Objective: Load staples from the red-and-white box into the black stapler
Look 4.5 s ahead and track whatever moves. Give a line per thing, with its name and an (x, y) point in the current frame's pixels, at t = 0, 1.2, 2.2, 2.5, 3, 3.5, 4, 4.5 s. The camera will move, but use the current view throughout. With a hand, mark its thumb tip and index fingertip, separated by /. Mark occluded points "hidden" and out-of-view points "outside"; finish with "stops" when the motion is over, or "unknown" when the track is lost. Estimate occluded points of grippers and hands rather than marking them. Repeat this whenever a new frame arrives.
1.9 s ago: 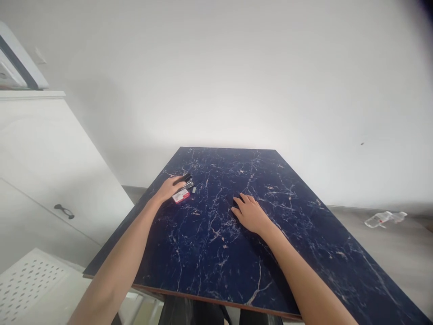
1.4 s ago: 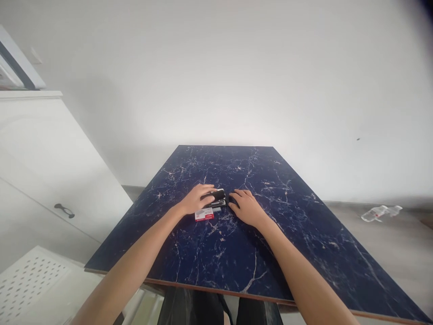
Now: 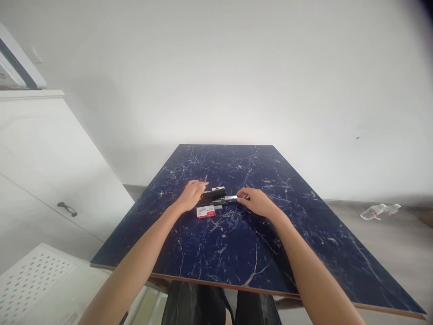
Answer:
silver strip of staples: (218, 208) (235, 194) (231, 201) (232, 201) (233, 202) hidden hidden hidden
left hand: (203, 186)/(208, 184) (214, 202)/(217, 192) (214, 202)/(217, 191) (213, 202)/(217, 191) (210, 202)/(213, 191) (210, 202)/(212, 195) stops
right hand: (239, 198)/(238, 197) (237, 197)/(239, 197) (231, 205)/(231, 202) (231, 205)/(231, 201) (238, 205)/(238, 199) (233, 204)/(229, 203) stops

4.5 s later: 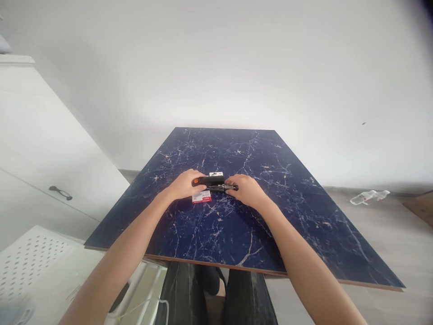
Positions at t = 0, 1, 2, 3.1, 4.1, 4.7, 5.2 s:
silver strip of staples: hidden hidden (232, 179) (224, 188) hidden hidden hidden
right hand: (229, 189)/(227, 185) (230, 190)/(229, 188) (231, 183)/(237, 184) (227, 190)/(228, 189) (230, 192)/(229, 193) (227, 193)/(226, 193) (227, 191)/(225, 187)

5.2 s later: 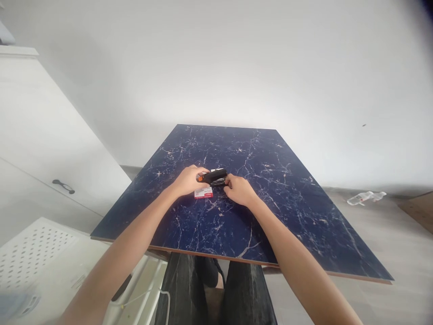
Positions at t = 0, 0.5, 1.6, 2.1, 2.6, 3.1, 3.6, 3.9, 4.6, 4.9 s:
black stapler with orange button: (213, 177) (225, 181) (229, 185) (230, 187) (231, 186) (231, 187) (231, 185) stops
red-and-white staple box: (204, 192) (218, 206) (215, 207) (219, 187) stops
red-and-white staple box: hidden (203, 175) (220, 187) (220, 195) stops
left hand: (210, 186)/(211, 174) (214, 211)/(223, 183) (210, 213)/(221, 200) (218, 199)/(222, 181) (222, 200)/(224, 177) (218, 168)/(223, 166) (219, 187)/(220, 171) (214, 200)/(219, 172) (216, 187)/(222, 176) (211, 191)/(217, 168)
right hand: (229, 188)/(227, 185) (239, 177)/(235, 174) (230, 179)/(225, 169) (231, 176)/(225, 170) (229, 180)/(225, 169) (231, 178)/(226, 169) (231, 177)/(228, 165) (235, 178)/(232, 168) (236, 182)/(228, 174) (237, 177)/(229, 174)

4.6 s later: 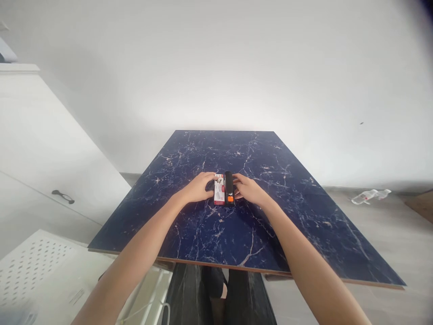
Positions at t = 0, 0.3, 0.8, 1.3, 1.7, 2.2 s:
black stapler with orange button: (229, 189) (229, 187) (229, 188) (252, 176) (300, 172) (300, 171)
red-and-white staple box: (219, 193) (220, 192) (219, 193) (244, 188) (289, 177) (290, 178)
small white box with black print: (219, 179) (220, 179) (218, 179) (241, 174) (285, 165) (287, 168)
left hand: (215, 191)/(221, 180) (210, 195)/(216, 172) (217, 207)/(220, 177) (243, 201)/(242, 174) (287, 189)/(279, 159) (289, 192)/(282, 160)
right hand: (236, 186)/(228, 178) (236, 180)/(228, 178) (235, 175)/(229, 181) (250, 180)/(255, 166) (300, 185)/(308, 175) (300, 182)/(303, 176)

